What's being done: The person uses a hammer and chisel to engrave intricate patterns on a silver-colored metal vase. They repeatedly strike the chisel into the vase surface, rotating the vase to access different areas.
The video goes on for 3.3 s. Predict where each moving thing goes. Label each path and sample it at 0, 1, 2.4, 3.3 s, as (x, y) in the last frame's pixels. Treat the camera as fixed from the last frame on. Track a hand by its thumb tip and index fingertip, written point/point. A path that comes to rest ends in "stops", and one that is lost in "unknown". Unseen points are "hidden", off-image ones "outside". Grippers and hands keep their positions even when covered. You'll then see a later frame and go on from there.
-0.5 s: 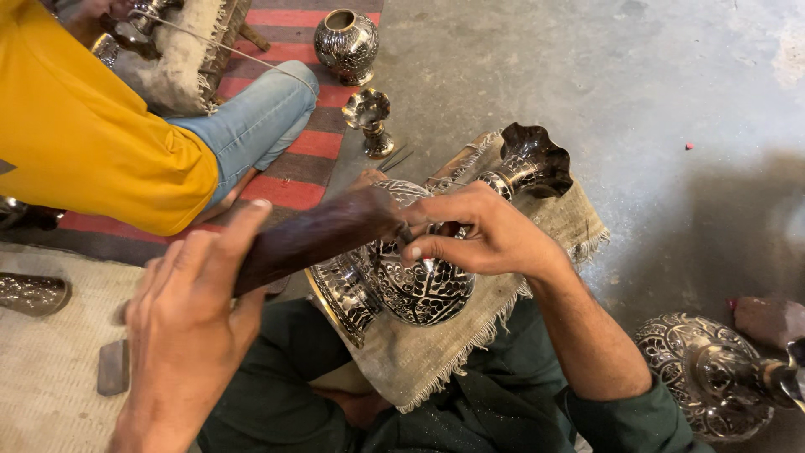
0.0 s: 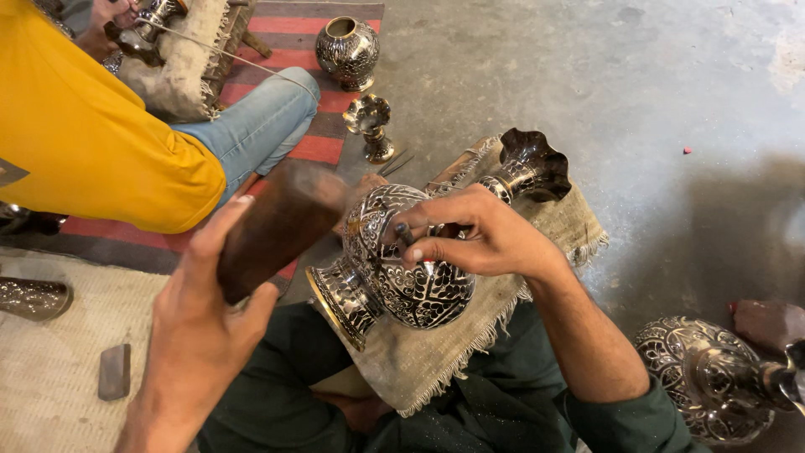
dark wooden mallet stick: (279, 229) (312, 240) (367, 385) hidden
small metal chisel: (404, 234) (406, 235) hidden (565, 333)
engraved silver and black vase with fluted rim: (419, 257) (419, 257) (390, 256) (411, 254)
left hand: (273, 287)/(234, 204) (261, 279)/(264, 206) (356, 433)/(343, 376) (369, 341)/(361, 323)
right hand: (412, 255)/(395, 236) (414, 256)/(404, 246) (393, 269)/(424, 236) (557, 335)/(557, 321)

